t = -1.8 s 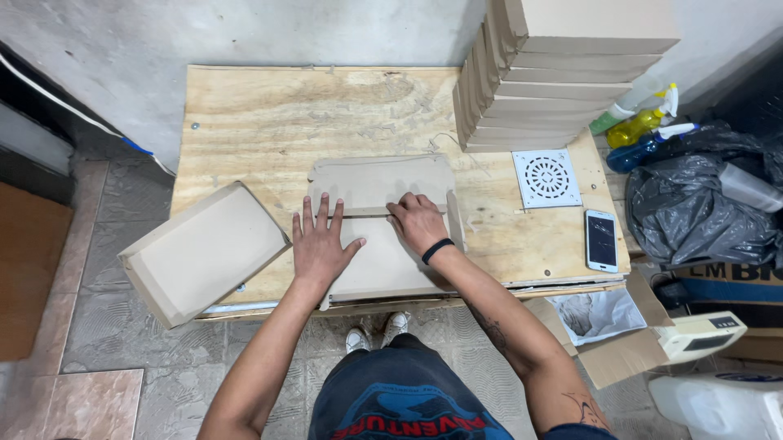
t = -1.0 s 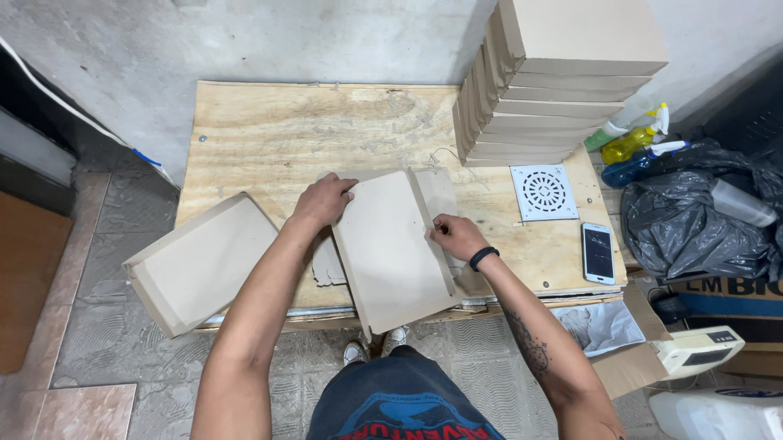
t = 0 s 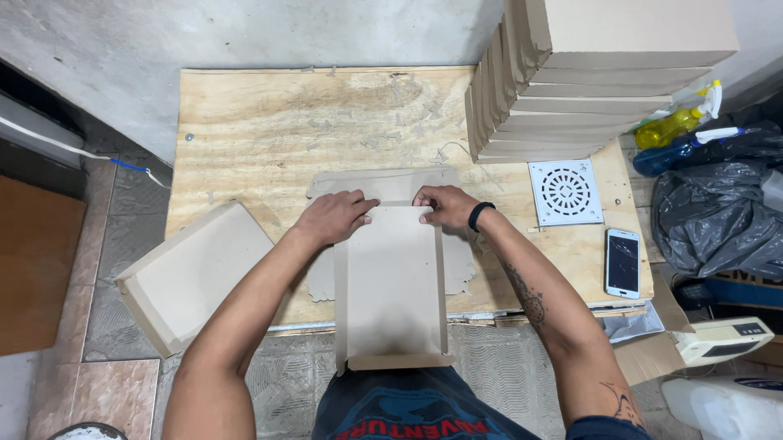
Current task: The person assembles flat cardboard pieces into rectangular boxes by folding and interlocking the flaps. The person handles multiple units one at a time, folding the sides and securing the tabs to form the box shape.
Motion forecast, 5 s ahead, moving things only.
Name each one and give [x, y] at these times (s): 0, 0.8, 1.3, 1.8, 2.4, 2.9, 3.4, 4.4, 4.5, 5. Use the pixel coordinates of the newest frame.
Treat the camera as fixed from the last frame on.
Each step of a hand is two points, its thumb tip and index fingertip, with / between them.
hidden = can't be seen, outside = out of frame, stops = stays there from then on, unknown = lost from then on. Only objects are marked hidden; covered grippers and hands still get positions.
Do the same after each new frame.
left hand: [370, 219]/[376, 205] [346, 227]/[367, 211] [350, 238]/[370, 232] [372, 245]/[376, 241] [383, 248]/[384, 228] [385, 253]/[390, 231] [394, 248]/[387, 223] [376, 239]/[384, 224] stops
right hand: [421, 221]/[418, 207] [418, 220]/[410, 213] [421, 236]/[415, 234] [415, 232]/[408, 226] [400, 239]/[398, 231] [401, 246]/[395, 231] [402, 249]/[396, 225] [403, 245]/[396, 223] [402, 247]/[396, 223] [402, 254]/[397, 226]

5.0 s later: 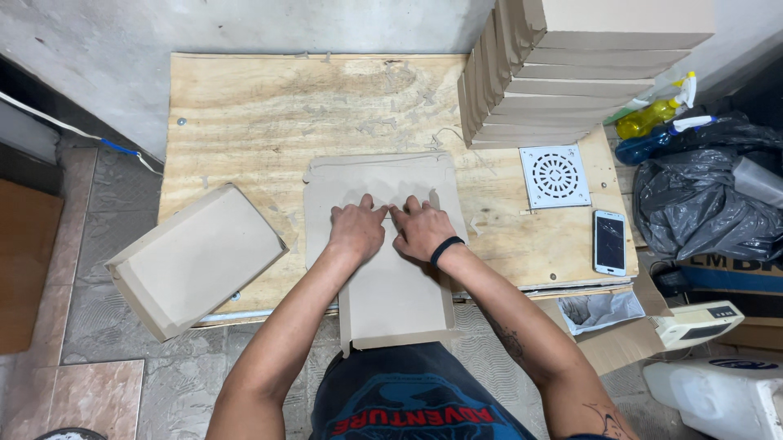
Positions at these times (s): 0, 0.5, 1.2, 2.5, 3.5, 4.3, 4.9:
left hand: [376, 225]/[381, 211] [370, 226]/[382, 212] [382, 218]/[377, 216] [389, 226]/[376, 212] [420, 221]/[425, 214] [421, 203]/[426, 199] [415, 207]/[421, 210]
right hand: [401, 237]/[395, 210] [401, 226]/[395, 209] [398, 218]/[402, 215] [443, 209]/[442, 192] [445, 210]/[435, 210] [443, 206]/[436, 198] [439, 205]/[432, 199]

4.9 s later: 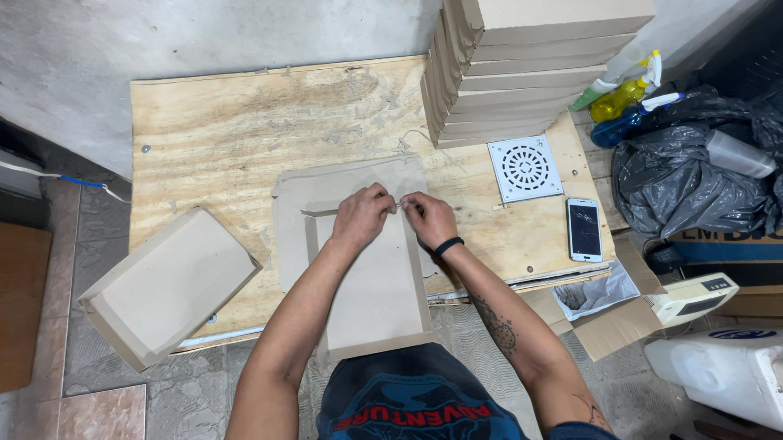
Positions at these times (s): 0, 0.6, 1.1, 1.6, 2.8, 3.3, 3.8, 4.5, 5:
folded brown cardboard box tray: [371, 279] [366, 278] [367, 277] [350, 262] [340, 254] stops
left hand: [383, 210]/[389, 212] [381, 207]/[386, 203] [378, 204]/[384, 197] [321, 210]/[306, 193] [363, 206]/[373, 192] [364, 206]/[375, 193] [366, 209]/[376, 199] [371, 211]/[377, 204] [371, 206]/[381, 206]
right hand: [408, 205]/[401, 199] [395, 207]/[394, 205] [395, 207]/[390, 195] [403, 204]/[402, 200] [397, 203]/[391, 195] [398, 205]/[392, 198] [398, 193]/[397, 193] stops

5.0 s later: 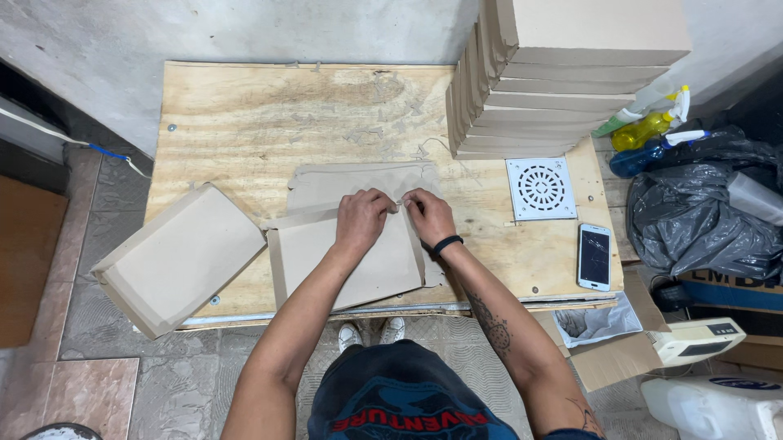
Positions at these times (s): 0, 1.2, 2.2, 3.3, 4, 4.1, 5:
folded brown cardboard box tray: [346, 255] [343, 259] [342, 254] [362, 249] [367, 260] stops
left hand: [383, 209]/[393, 210] [380, 206]/[384, 200] [391, 204]/[401, 190] [320, 201]/[320, 187] [370, 197]/[381, 190] stops
right hand: [408, 201]/[404, 198] [399, 206]/[394, 201] [404, 207]/[401, 200] [379, 212]/[380, 204] [404, 202]/[400, 187] [404, 202]/[398, 186] [401, 193]/[398, 191]

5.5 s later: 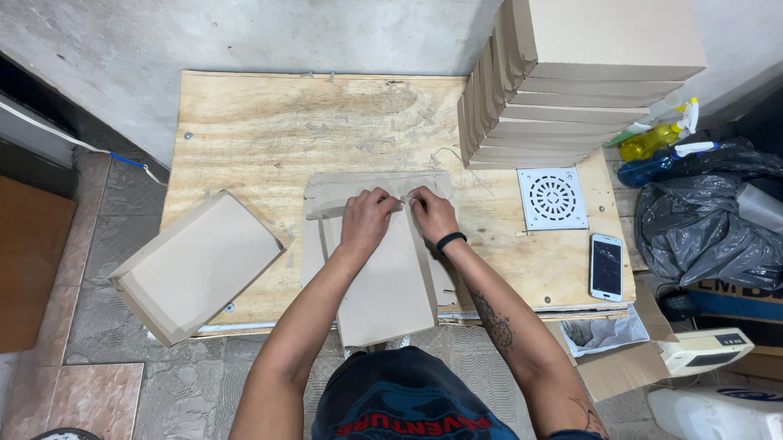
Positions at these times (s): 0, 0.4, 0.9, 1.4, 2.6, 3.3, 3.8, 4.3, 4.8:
folded brown cardboard box tray: [380, 271] [377, 273] [375, 272] [373, 270] [350, 253] [356, 257] stops
left hand: [387, 208]/[396, 207] [384, 210]/[391, 210] [382, 212]/[389, 213] [380, 203]/[383, 196] [354, 200]/[362, 191] [387, 212]/[398, 203] [388, 215]/[399, 205] [388, 217]/[400, 210] [392, 212]/[396, 217]
right hand: [414, 201]/[409, 197] [406, 203]/[402, 199] [398, 208]/[397, 207] [400, 202]/[396, 199] [410, 229]/[413, 227] [420, 217]/[416, 200] [424, 216]/[415, 217] [419, 203]/[417, 204] [415, 206]/[412, 202]

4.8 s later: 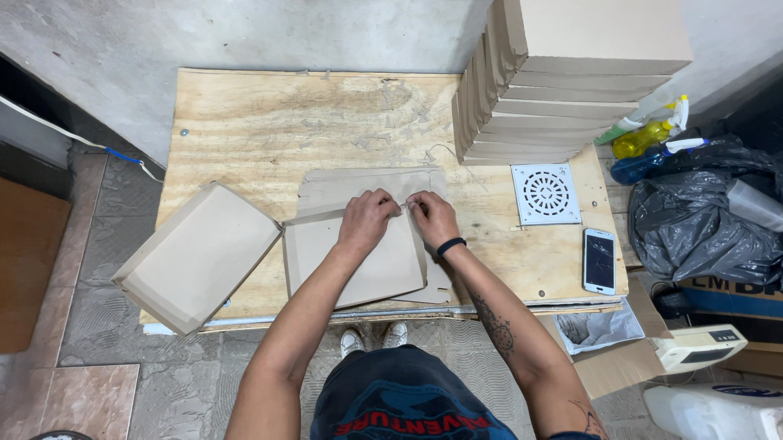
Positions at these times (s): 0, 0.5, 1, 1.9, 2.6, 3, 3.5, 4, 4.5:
left hand: [389, 209]/[393, 214] [387, 211]/[392, 216] [384, 208]/[391, 204] [385, 209]/[387, 207] [388, 209]/[388, 204] [388, 207]/[389, 202] [353, 195]/[352, 180] [282, 260]/[278, 259] [274, 266]/[277, 265]

